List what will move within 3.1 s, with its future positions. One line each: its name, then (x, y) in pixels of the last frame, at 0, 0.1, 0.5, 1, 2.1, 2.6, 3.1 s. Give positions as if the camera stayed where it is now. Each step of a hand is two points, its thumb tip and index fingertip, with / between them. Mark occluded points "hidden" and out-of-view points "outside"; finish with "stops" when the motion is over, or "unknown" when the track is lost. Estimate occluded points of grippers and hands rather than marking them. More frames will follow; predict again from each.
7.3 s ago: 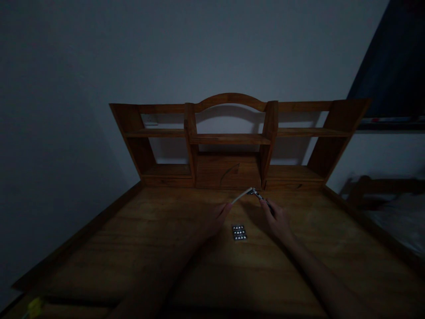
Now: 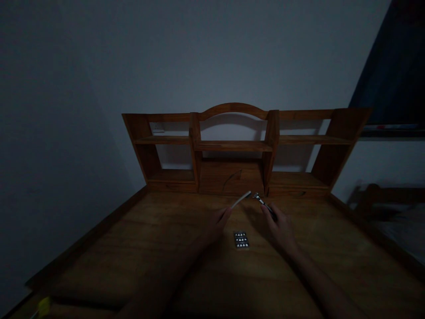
right hand: (264, 210)/(264, 213) (265, 209)/(263, 207) (267, 207)/(265, 203) (260, 211)/(258, 215) stops

